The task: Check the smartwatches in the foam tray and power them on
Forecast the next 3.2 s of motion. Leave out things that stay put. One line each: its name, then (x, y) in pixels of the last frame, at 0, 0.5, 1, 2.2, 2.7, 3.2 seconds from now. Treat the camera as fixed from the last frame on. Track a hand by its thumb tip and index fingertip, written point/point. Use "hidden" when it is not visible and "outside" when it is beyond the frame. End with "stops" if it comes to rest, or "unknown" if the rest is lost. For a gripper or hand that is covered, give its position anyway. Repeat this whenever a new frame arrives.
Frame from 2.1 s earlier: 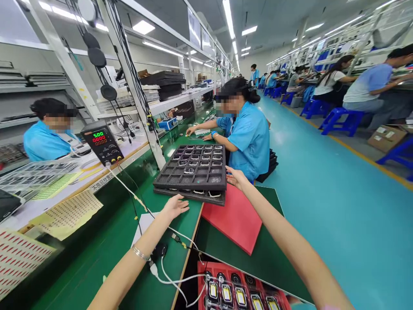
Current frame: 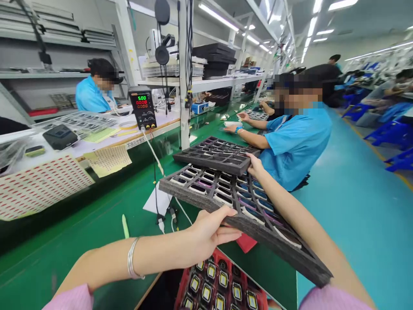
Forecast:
gray foam tray of smartwatches: (236, 207) (206, 234) (179, 255) outside outside outside
black foam tray of smartwatches: (216, 153) (215, 156) (214, 161) (209, 168) stops
purple smartwatch: hidden (149, 205) (113, 211) (49, 227) outside hidden
silver smartwatch: hidden (164, 196) (135, 205) (88, 221) outside hidden
silver smartwatch: hidden (174, 189) (152, 198) (114, 216) outside hidden
silver smartwatch: hidden (183, 182) (165, 192) (137, 212) outside hidden
purple smartwatch: hidden hidden (177, 185) (157, 205) (33, 257) hidden
left hand: (235, 210)/(227, 211) (187, 252)/(189, 251) (122, 266)/(131, 266) outside unknown
right hand: (248, 150)/(245, 151) (249, 153)/(241, 154) (240, 174)/(237, 175) (228, 231)/(224, 228) (102, 268)/(113, 264) outside

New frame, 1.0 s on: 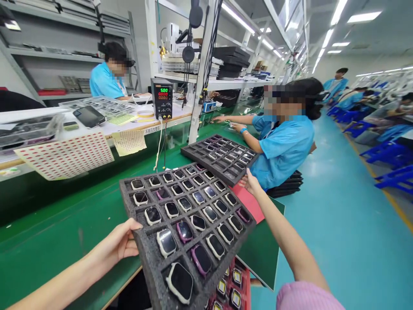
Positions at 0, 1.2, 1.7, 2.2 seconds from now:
gray foam tray of smartwatches: (187, 224) (160, 257) outside outside
purple smartwatch: (137, 183) (97, 184) outside hidden
silver smartwatch: (154, 181) (124, 185) outside hidden
silver smartwatch: (168, 177) (144, 184) (11, 243) hidden
silver smartwatch: (179, 174) (162, 183) (48, 225) hidden
purple smartwatch: (190, 170) (178, 180) (78, 208) hidden
left hand: (144, 225)/(149, 227) (71, 239)/(71, 244) unknown
right hand: (242, 170)/(239, 171) (231, 208)/(227, 207) (132, 221)/(136, 223) (1, 196)/(4, 196)

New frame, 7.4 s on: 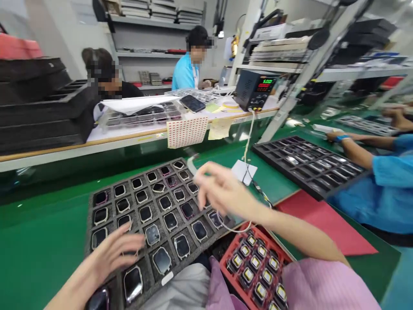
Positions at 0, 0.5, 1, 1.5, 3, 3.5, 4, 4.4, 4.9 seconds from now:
gray foam tray of smartwatches: (154, 226) (161, 220) (175, 207) stops
watch charger with white cable: (193, 162) (60, 227) (109, 203) (112, 189) (122, 195) (123, 196) (120, 195) (119, 197) hidden
purple smartwatch: (100, 198) (100, 198) (100, 198) (123, 181) (135, 199) stops
left hand: (112, 237)/(133, 222) (78, 222)/(87, 234) (115, 202)/(123, 207) (119, 188)/(124, 190) (127, 191)/(129, 194) (127, 191)/(129, 195) (124, 192)/(128, 195) (121, 193)/(128, 198) (125, 192)/(128, 194)
right hand: (195, 177)/(197, 182) (179, 176)/(176, 171) (200, 176)/(197, 168) (125, 177)/(121, 179) (126, 197)/(116, 189) (126, 197)/(115, 188) (124, 199)/(114, 188) (121, 189)/(114, 189) (123, 197)/(115, 190)

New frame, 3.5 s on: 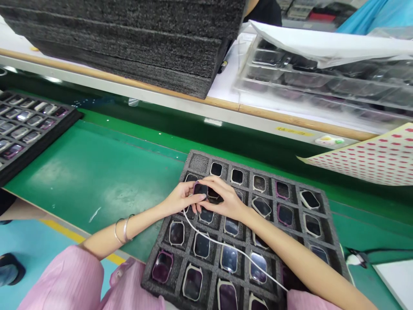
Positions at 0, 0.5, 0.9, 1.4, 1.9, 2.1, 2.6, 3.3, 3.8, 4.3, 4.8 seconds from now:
purple smartwatch: (201, 189) (200, 192) (198, 195) (200, 192) (199, 197) (200, 193) (200, 191) (200, 192) (200, 190) (199, 193) (191, 227)
left hand: (208, 195)/(205, 194) (206, 197)/(205, 197) (202, 198)/(205, 204) (206, 197)/(205, 194) (203, 200)/(205, 206) (205, 196)/(205, 197) (205, 196)/(205, 195) (204, 196)/(206, 196) (203, 192)/(199, 194) (203, 197)/(200, 199) (194, 234)/(188, 226)
right hand: (202, 199)/(198, 182) (202, 204)/(198, 183) (206, 195)/(198, 186) (202, 202)/(196, 184) (208, 196)/(198, 188) (207, 197)/(197, 184) (198, 204)/(195, 184) (199, 204)/(196, 182) (200, 201)/(196, 182) (196, 206)/(195, 188) (189, 241)/(186, 218)

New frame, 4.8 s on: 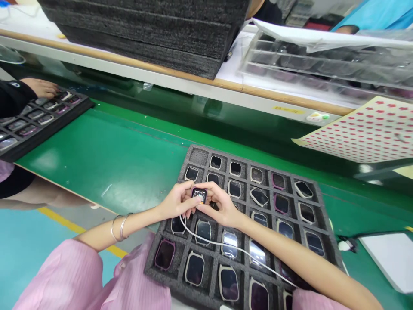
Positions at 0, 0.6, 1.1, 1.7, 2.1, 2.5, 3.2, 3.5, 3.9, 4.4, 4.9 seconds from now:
watch charger with white cable: hidden hidden (211, 179) (212, 179) (207, 181) hidden hidden hidden hidden (210, 182) (223, 184)
purple smartwatch: (199, 195) (213, 175) (201, 158) stops
silver smartwatch: (216, 162) (216, 162) (218, 165) (223, 162) (212, 183) (209, 188) (208, 192) (208, 190) (209, 190) (225, 164) (222, 165)
left hand: (203, 198)/(197, 196) (223, 178)/(214, 178) (219, 192)/(215, 183) (218, 193)/(217, 185) (220, 190)/(217, 185) (216, 190)/(214, 190) (215, 194)/(210, 195) (214, 193)/(212, 192) (216, 194)/(211, 193) (218, 197)/(215, 187) (233, 198)/(229, 193)
right hand: (198, 205)/(196, 187) (216, 181)/(212, 172) (215, 165)/(212, 157) (219, 167)/(221, 160) (212, 188)/(207, 174) (211, 193)/(206, 178) (210, 196)/(210, 178) (209, 196)/(209, 177) (210, 196)/(209, 177) (221, 170)/(222, 160) (237, 175)/(236, 167)

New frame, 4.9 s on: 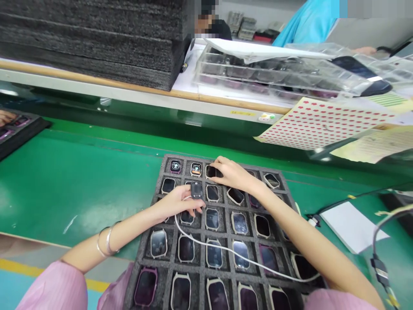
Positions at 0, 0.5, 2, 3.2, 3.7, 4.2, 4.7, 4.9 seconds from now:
watch charger with white cable: (197, 189) (198, 196) hidden (207, 200) (208, 200) hidden hidden hidden
silver smartwatch: (212, 172) (204, 195) (199, 200) (216, 173) stops
silver smartwatch: (230, 173) (230, 173) (230, 173) (232, 175) (214, 198) (212, 201) stops
left hand: (207, 202)/(204, 198) (210, 211)/(209, 194) (205, 205)/(200, 203) (217, 210)/(213, 204) (223, 216)/(219, 205) (222, 208)/(217, 207) (221, 208)/(214, 210) (221, 209)/(214, 210)
right hand: (212, 177)/(210, 169) (203, 204)/(199, 190) (200, 208)/(195, 190) (231, 180)/(228, 171) (215, 205)/(212, 193) (213, 209)/(209, 193) stops

